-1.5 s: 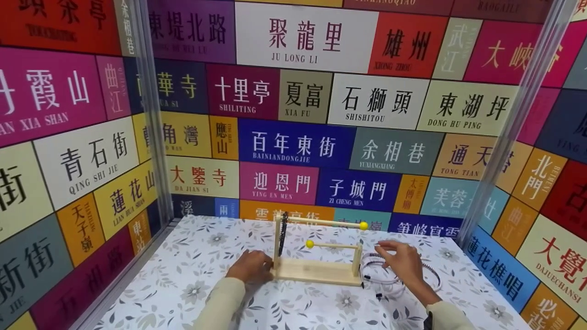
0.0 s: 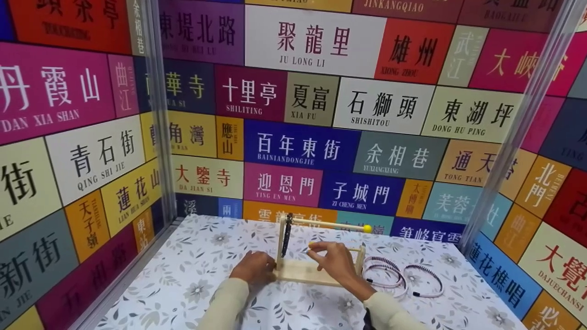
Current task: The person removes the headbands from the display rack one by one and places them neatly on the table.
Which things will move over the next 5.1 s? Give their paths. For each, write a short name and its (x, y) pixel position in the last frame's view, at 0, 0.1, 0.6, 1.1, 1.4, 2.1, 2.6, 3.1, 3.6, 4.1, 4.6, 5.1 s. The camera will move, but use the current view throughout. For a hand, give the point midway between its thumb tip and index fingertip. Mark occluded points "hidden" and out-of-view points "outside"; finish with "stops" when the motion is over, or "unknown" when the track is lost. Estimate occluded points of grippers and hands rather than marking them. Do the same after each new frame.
black toothed headband: (286, 236) (286, 236) (286, 236) (286, 236) (286, 234) (290, 231) (291, 233) (294, 229) (306, 224) (316, 222) (330, 220) (350, 220)
right hand: (312, 245) (308, 246) (296, 248) (289, 249) (290, 249) (295, 246) (294, 247) (300, 243) (314, 237) (326, 232) (342, 231) (361, 230)

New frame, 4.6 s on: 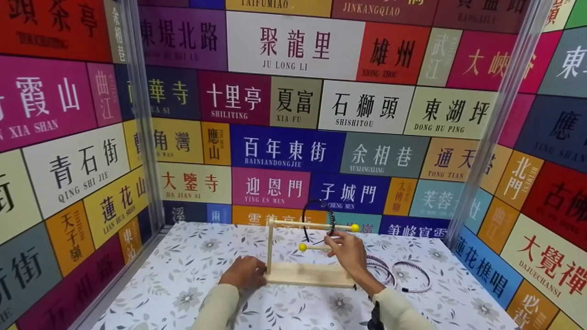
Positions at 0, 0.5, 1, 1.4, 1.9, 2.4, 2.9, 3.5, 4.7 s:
black toothed headband: (318, 221) (338, 220) (352, 218) (365, 218) (382, 227) (399, 243) (418, 261) (426, 276) (424, 283)
right hand: (330, 232) (349, 229) (365, 228) (377, 228) (396, 237) (413, 251) (435, 272) (445, 290) (448, 292)

